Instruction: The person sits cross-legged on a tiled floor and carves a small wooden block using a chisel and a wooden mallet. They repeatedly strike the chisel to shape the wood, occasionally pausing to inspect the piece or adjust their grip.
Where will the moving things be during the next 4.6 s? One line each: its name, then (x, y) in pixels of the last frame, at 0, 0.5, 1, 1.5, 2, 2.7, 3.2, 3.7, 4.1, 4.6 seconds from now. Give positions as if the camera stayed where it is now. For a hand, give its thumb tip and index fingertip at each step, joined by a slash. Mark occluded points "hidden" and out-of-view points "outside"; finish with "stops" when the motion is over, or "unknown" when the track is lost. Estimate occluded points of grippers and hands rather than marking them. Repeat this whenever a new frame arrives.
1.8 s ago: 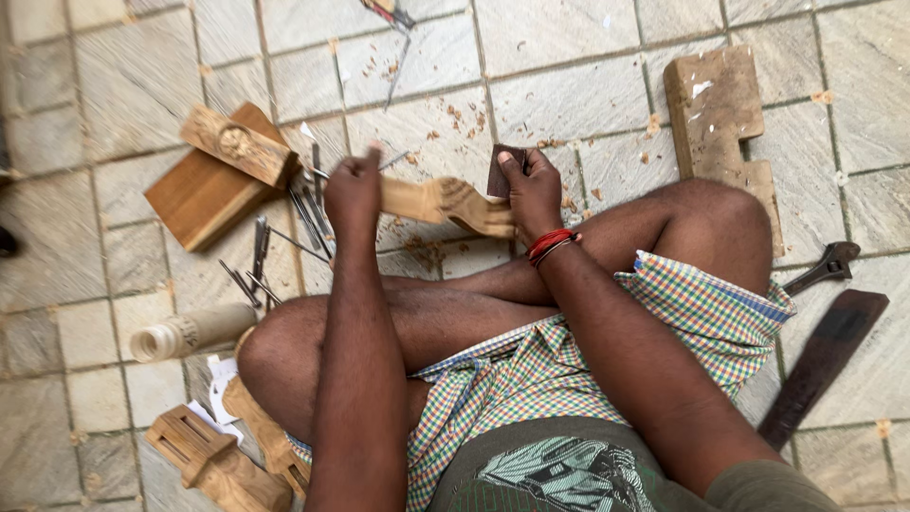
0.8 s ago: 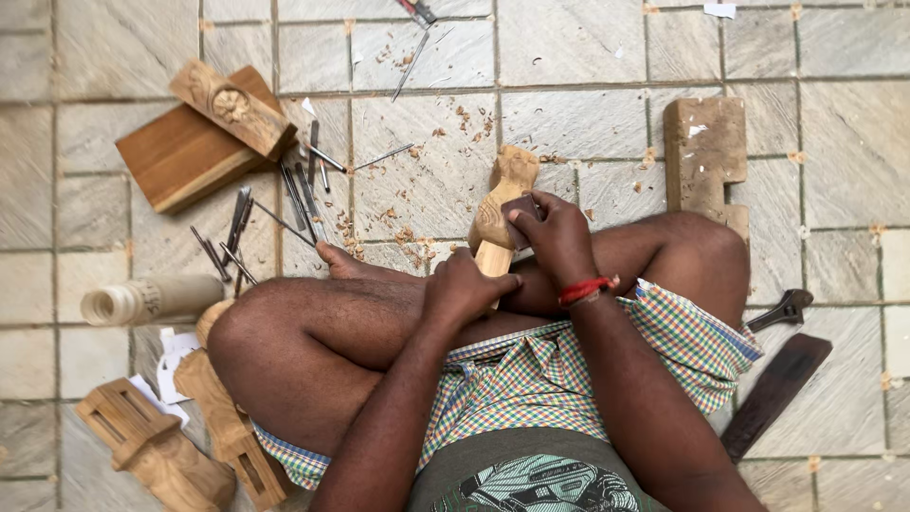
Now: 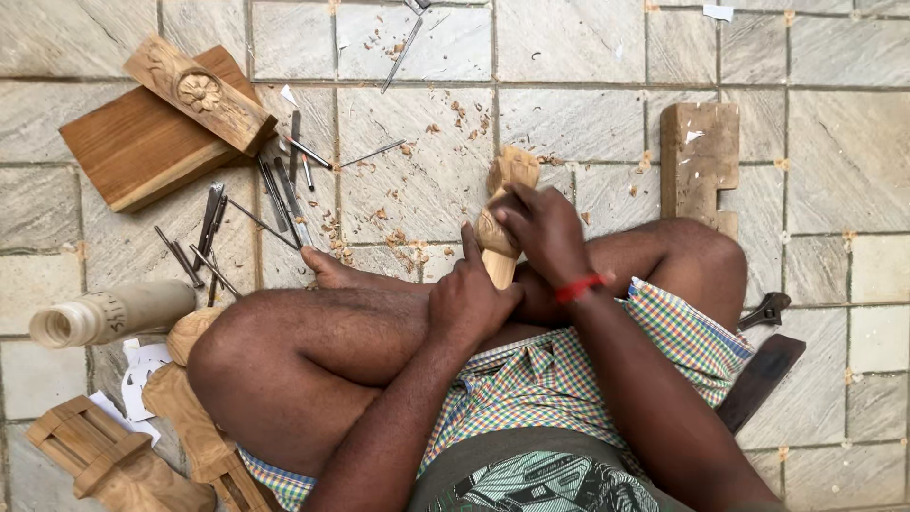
small dark rectangular scraper: (509, 210) (511, 216) (502, 203) (515, 224) (507, 209) (511, 210) (510, 234) (498, 203) (497, 211) (507, 220)
left hand: (518, 289)/(461, 223) (524, 293)/(465, 231) (530, 293)/(469, 233) (528, 289)/(466, 232) (525, 299)/(461, 245) (529, 287)/(462, 231) (526, 292)/(464, 230) (524, 292)/(463, 236) (523, 280)/(463, 229) (529, 281)/(463, 226)
right hand: (500, 208)/(509, 179) (502, 217)/(514, 186) (500, 213)/(511, 184) (502, 218)/(515, 187) (491, 225)/(498, 205) (495, 206)/(512, 178) (497, 229)/(516, 202) (495, 220)/(512, 192) (489, 221)/(508, 194) (492, 220)/(508, 186)

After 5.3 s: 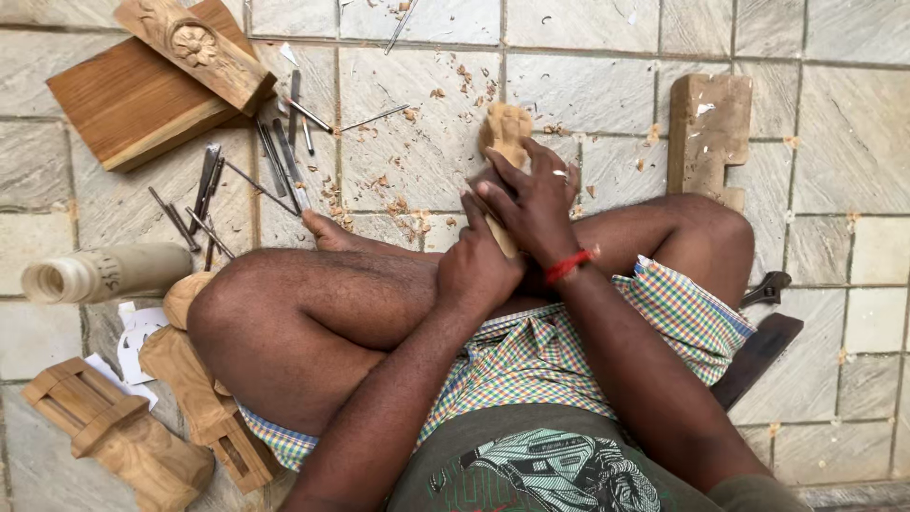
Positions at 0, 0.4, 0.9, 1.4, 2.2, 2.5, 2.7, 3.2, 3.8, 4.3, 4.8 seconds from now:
carved wooden paw-shaped furniture leg: (500, 178) (498, 169) (498, 170) (498, 190) (498, 195) (499, 190) (497, 186) (481, 176) stops
small dark rectangular scraper: (488, 185) hidden hidden hidden (490, 164) (526, 184) (542, 183) (501, 179) (497, 175) (503, 192) (499, 165)
right hand: (481, 192)/(490, 158) (476, 184)/(480, 154) (480, 184)/(476, 157) (480, 173)/(479, 158) (471, 181)/(468, 166) (514, 197)/(523, 173) (537, 170)/(542, 147) (502, 176)/(510, 152) (495, 169)/(511, 173) (494, 175)/(512, 176) (498, 151)/(517, 159)

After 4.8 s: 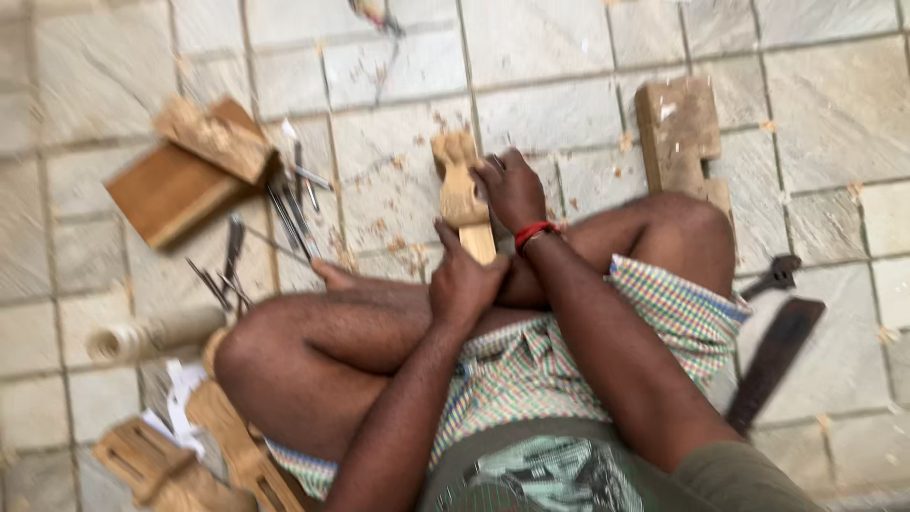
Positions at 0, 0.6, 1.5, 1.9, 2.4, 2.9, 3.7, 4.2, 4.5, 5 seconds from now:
carved wooden paw-shaped furniture leg: (462, 196) (473, 213) (454, 180) stops
small dark rectangular scraper: (481, 179) (579, 173) (484, 180) (459, 159) (452, 163) (454, 162) (457, 159) (453, 138) (463, 141) (456, 142)
left hand: (510, 254)/(431, 218) (449, 185)/(476, 159) (460, 217)/(434, 190) (443, 195)/(434, 184) stops
right hand: (477, 166)/(498, 171) (582, 165)/(580, 159) (486, 200)/(477, 178) (468, 175)/(454, 154) (455, 164)/(446, 153) (454, 165)/(446, 147) (460, 155)/(451, 142) (466, 155)/(463, 150) (467, 155)/(459, 149) (458, 157)/(453, 152)

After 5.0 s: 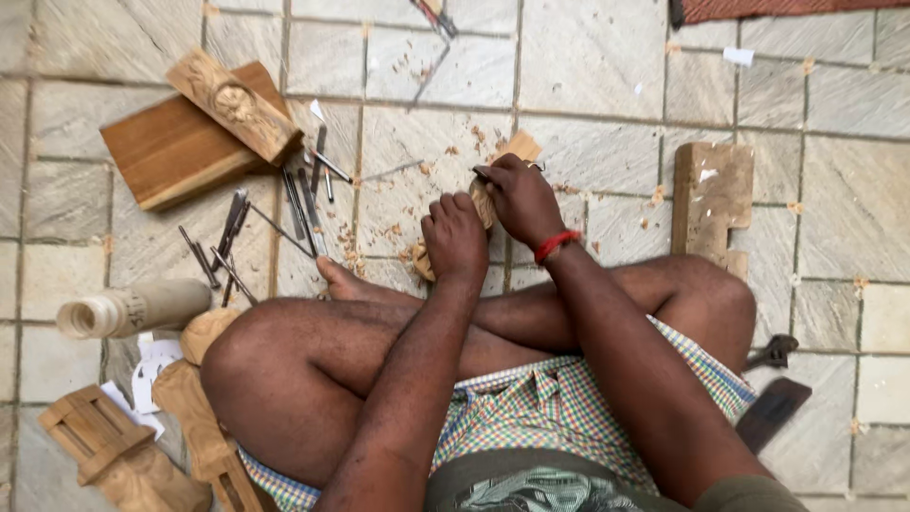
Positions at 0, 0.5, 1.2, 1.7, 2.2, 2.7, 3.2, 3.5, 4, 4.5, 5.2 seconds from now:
small dark rectangular scraper: (486, 174) hidden hidden hidden (500, 207) (496, 209) (499, 196) (564, 200) (490, 202) (492, 200) (523, 150)
left hand: (463, 222)/(459, 208) (463, 218)/(458, 206) (465, 224)/(457, 207) (468, 224)/(462, 210) (477, 242)/(464, 214) (486, 246)/(465, 216) (494, 242)/(465, 217) (499, 236)/(457, 212) (486, 237)/(460, 215) (479, 237)/(462, 216) (487, 241)/(459, 218)
right hand: (486, 189)/(482, 182) (488, 198)/(479, 175) (484, 196)/(479, 176) (481, 204)/(475, 181) (505, 213)/(492, 198) (507, 218)/(500, 198) (506, 212)/(494, 190) (572, 205)/(569, 190) (492, 221)/(488, 204) (491, 205)/(494, 201) (517, 160)/(513, 146)

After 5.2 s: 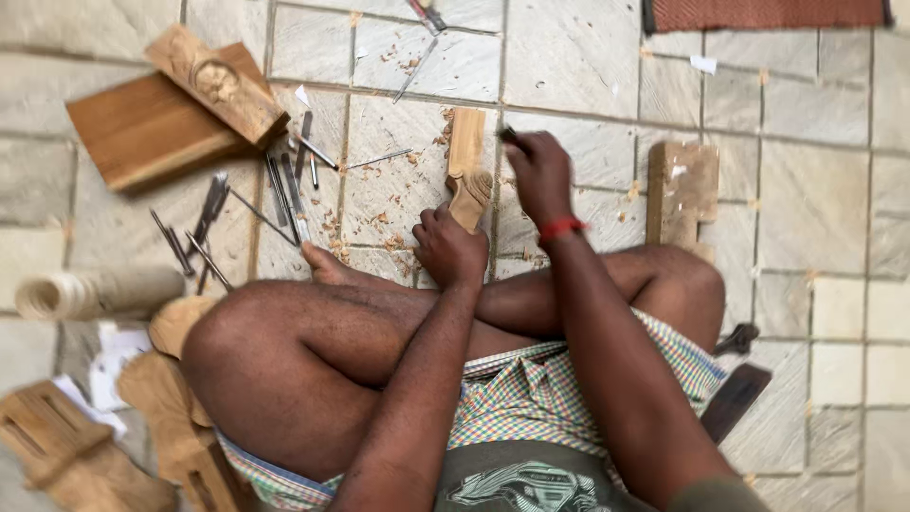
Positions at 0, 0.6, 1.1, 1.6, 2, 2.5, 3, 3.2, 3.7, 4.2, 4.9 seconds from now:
carved wooden paw-shaped furniture leg: (469, 185) (467, 180) (471, 178) (462, 179) (461, 178) (462, 188) (464, 203) (462, 202) (479, 198) (477, 192) (481, 188)
small dark rectangular scraper: (512, 138) (478, 182) (519, 188) (478, 172) (457, 162) (528, 196) (594, 177) (603, 176) (500, 203) (496, 192) (501, 181)
left hand: (473, 230)/(445, 206) (474, 224)/(446, 208) (473, 231)/(445, 207) (474, 224)/(444, 209) (473, 226)/(446, 206) (454, 204)/(418, 199) (458, 197)/(490, 188) (466, 202)/(465, 176) (490, 235)/(439, 207) (463, 250)/(437, 232) (466, 251)/(438, 226)
right hand: (505, 147)/(502, 134) (492, 187)/(484, 162) (526, 186)/(519, 182) (480, 183)/(486, 181) (461, 169)/(464, 164) (529, 193)/(525, 185) (602, 167)/(601, 154) (610, 164)/(609, 153) (498, 199)/(497, 197) (484, 184)/(508, 180) (488, 174)/(506, 168)

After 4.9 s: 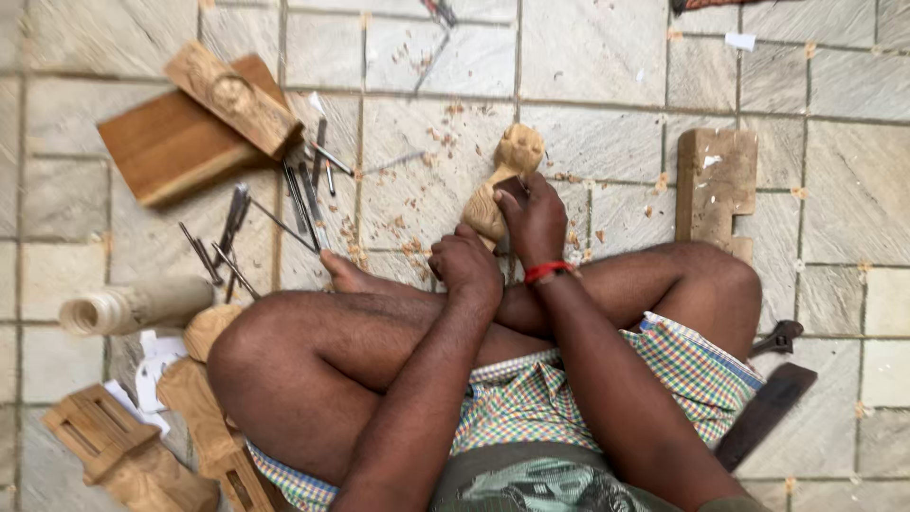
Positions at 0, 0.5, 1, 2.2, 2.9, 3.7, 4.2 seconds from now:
carved wooden paw-shaped furniture leg: (495, 196) (483, 207) (472, 225) (474, 204) (480, 205) stops
small dark rectangular scraper: (509, 191) (527, 206) (533, 216) (488, 197) (491, 192) (491, 205) (487, 190)
left hand: (480, 261)/(450, 236) (480, 265)/(446, 251) (497, 275)/(468, 279) (480, 239)/(466, 219) (475, 255)/(478, 206) (475, 263)/(473, 225) (484, 256)/(478, 197)
right hand: (494, 184)/(515, 177) (522, 198)/(523, 192) (539, 223)/(528, 205) (491, 197)/(495, 195) (494, 193)/(497, 194) (496, 190)/(499, 193) (494, 188)/(508, 185)

